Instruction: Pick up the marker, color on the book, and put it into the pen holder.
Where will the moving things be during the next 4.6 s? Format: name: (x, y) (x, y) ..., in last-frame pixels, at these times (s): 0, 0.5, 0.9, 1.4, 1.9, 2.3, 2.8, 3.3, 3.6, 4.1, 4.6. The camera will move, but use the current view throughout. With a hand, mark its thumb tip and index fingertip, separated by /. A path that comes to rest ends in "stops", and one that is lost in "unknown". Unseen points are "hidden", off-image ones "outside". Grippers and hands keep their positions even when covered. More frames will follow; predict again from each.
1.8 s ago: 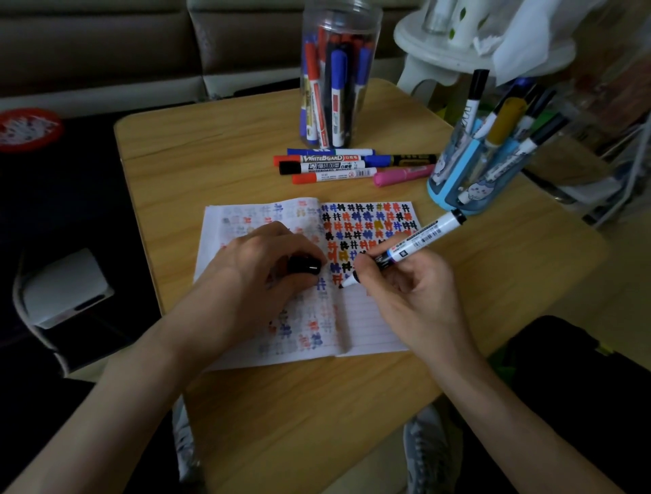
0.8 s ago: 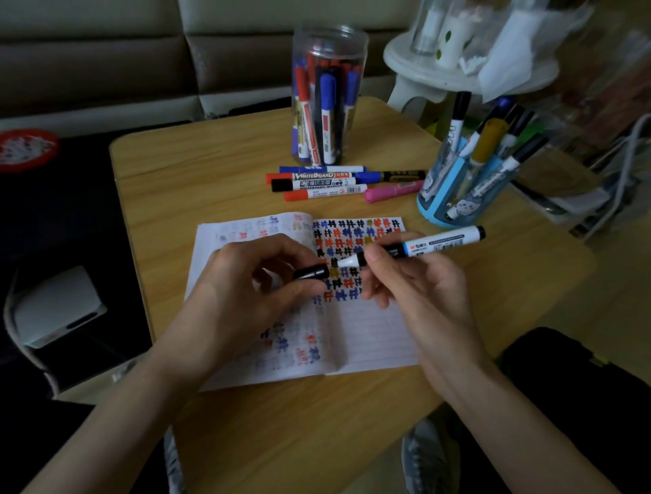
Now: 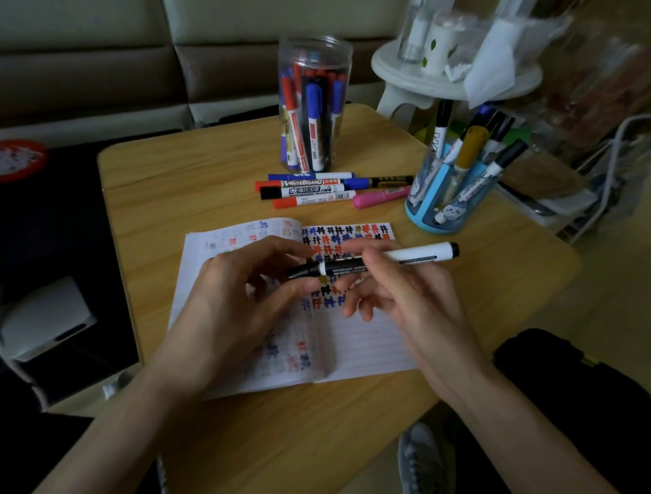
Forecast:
black and white marker with blue label: (374, 261) (373, 260) (377, 258) (497, 257) outside (641, 434) hidden hidden hidden hidden hidden
slim white marker with red ends: (314, 199) (314, 199) (314, 199) (314, 199) (314, 199) (314, 199) (314, 199) (314, 199) (313, 199) (370, 211) (362, 241)
slim black marker cap: (303, 271) (303, 267) (307, 265) (438, 268) (627, 331) hidden hidden hidden hidden hidden hidden
red marker cap: (285, 203) (285, 203) (285, 203) (285, 203) (285, 203) (285, 203) (285, 203) (285, 203) (283, 204) (324, 225) (317, 258)
left hand: (315, 281)/(316, 258) (314, 271)/(324, 257) (320, 269)/(326, 260) (409, 288)/(414, 258) (515, 318)/(519, 303) (513, 315)/(522, 296) (365, 258)/(385, 255) (299, 211)/(296, 189) (293, 206)/(280, 194) (331, 231)/(332, 222) (321, 261)/(332, 261)
right hand: (369, 251)/(347, 252) (366, 265)/(349, 256) (365, 264)/(350, 258) (493, 257)/(487, 248) outside outside (531, 278)/(531, 260) (377, 259)/(381, 216) (356, 251)/(361, 208) (354, 229)/(344, 227) (341, 242)/(332, 260)

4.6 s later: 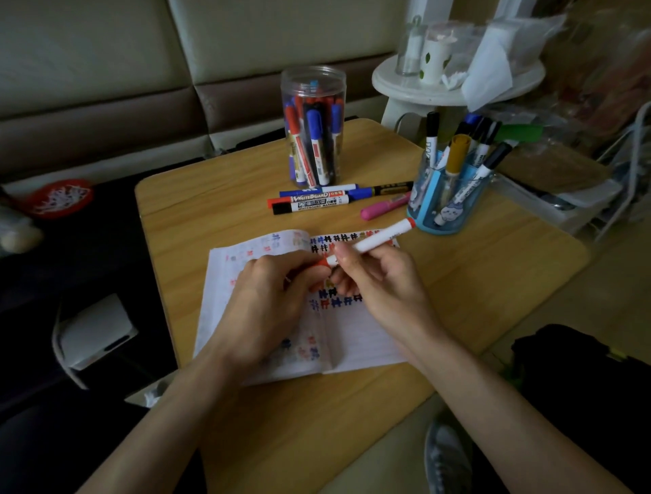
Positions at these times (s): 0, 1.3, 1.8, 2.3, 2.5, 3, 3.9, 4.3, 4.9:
slim white marker with red ends: (361, 247) (371, 258) (373, 256) (373, 255) (371, 251) (373, 258) (369, 257) (373, 256) (469, 211)
red marker cap: (320, 264) (328, 280) (332, 277) (328, 275) (327, 274) (329, 278) (327, 280) (331, 278) (282, 269)
left hand: (324, 266)/(335, 266) (334, 280)/(340, 284) (341, 279)/(338, 279) (331, 270)/(329, 295) (338, 275)/(337, 281) (335, 278)/(339, 288) (338, 284)/(335, 275) (338, 276)/(343, 288) (294, 267)/(297, 295)
right hand: (340, 248)/(333, 265) (350, 252)/(352, 284) (359, 246)/(353, 281) (357, 247)/(352, 281) (356, 246)/(342, 258) (353, 250)/(344, 277) (351, 249)/(347, 273) (352, 249)/(348, 277) (442, 203)/(428, 216)

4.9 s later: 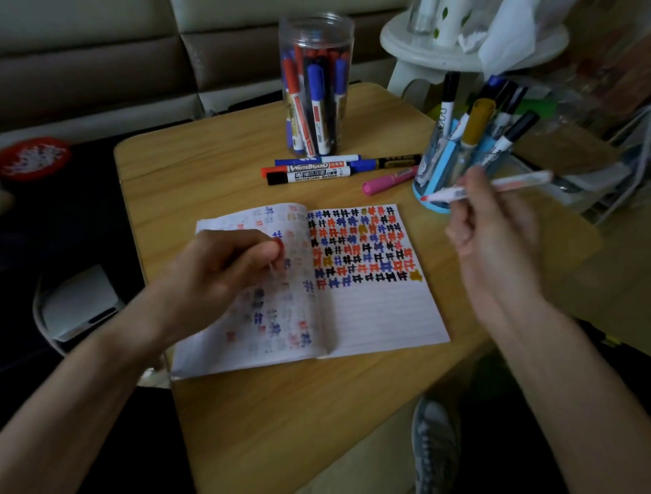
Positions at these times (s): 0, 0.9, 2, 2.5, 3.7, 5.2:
slim white marker with red ends: (488, 187) (393, 242) (374, 256) (374, 255) (394, 240) (405, 232)
red marker cap: (277, 245) (304, 260) (292, 271) (293, 272) (302, 260) (351, 254)
left hand: (291, 244)/(293, 275) (319, 265)/(321, 266) (308, 276)/(310, 273) (309, 276)/(310, 272) (305, 264)/(321, 253) (354, 262)/(365, 251)
right hand: (460, 177)/(443, 192) (356, 256)/(359, 253) (338, 268)/(342, 268) (339, 269)/(345, 270) (358, 247)/(359, 242) (408, 229)/(397, 229)

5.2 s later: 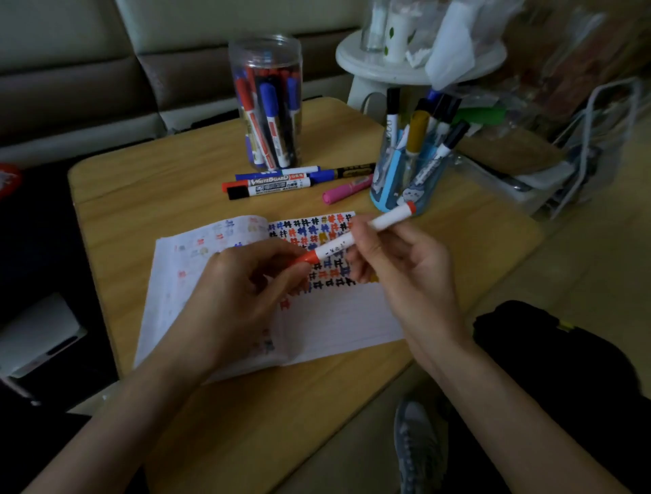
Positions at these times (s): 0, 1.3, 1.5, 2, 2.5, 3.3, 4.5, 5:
pink highlighter marker: (348, 189) (348, 189) (348, 189) (348, 189) (345, 182) (311, 235) (358, 246) (349, 257)
pink marker cap: (334, 195) (334, 195) (334, 195) (334, 195) (326, 186) (266, 252) (244, 279) (244, 277)
left hand: (307, 268)/(318, 257) (404, 260)/(412, 246) (328, 235)/(333, 226) (321, 200)/(311, 184) (323, 189)/(317, 178) (267, 258)/(274, 246) (252, 284)/(256, 267) (253, 281)/(253, 269)
right hand: (356, 233)/(348, 234) (556, 242)/(545, 230) (432, 223)/(425, 212) (323, 209)/(321, 192) (345, 211)/(345, 192) (299, 231)/(297, 259) (329, 255)/(326, 266) (313, 272)/(315, 277)

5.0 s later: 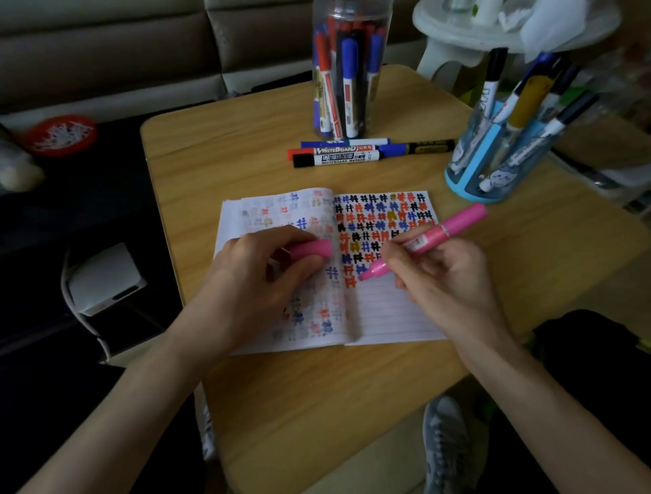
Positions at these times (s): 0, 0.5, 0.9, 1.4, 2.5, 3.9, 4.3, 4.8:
pink highlighter marker: (424, 241) (429, 245) (432, 247) (428, 248) (403, 227) (498, 226) outside outside
pink marker cap: (310, 250) (311, 248) (312, 247) (314, 247) (333, 241) (423, 256) (645, 316) hidden
left hand: (324, 255)/(321, 243) (321, 256)/(322, 241) (324, 253)/(325, 240) (333, 251)/(327, 240) (342, 250)/(350, 217) (413, 280)/(404, 236) (580, 309)/(569, 264) outside
right hand: (385, 253)/(386, 259) (383, 260)/(387, 257) (386, 259)/(390, 258) (382, 262)/(385, 266) (411, 222)/(385, 236) (510, 213)/(481, 214) outside outside

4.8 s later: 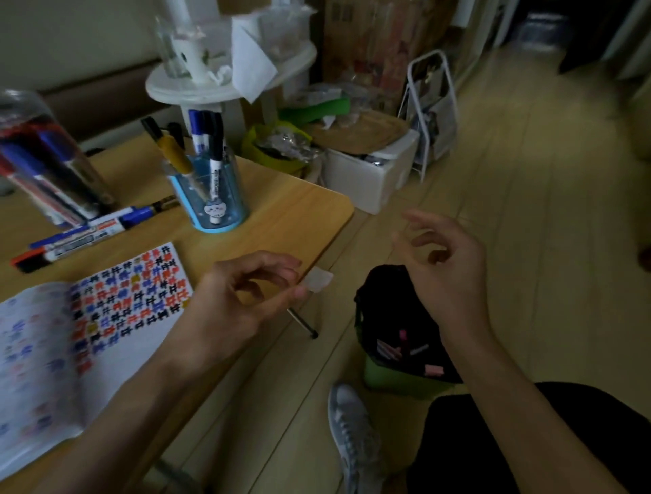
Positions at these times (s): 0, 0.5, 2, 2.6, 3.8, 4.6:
white whiteboard marker with black ends: (73, 245) (73, 245) (118, 281) (158, 283) (156, 289) (155, 294)
wide black marker cap: (33, 264) (33, 264) (56, 327) (40, 352) stops
left hand: (303, 293)/(302, 268) (103, 287)/(102, 273) (28, 332)/(42, 311) (18, 357)/(33, 343) (8, 359)/(32, 344) (9, 356)/(29, 339)
right hand: (397, 236)/(404, 214) (179, 261)/(179, 241) (40, 290)/(58, 309) (86, 318)/(93, 327) (85, 328)/(93, 328) (85, 332)/(90, 336)

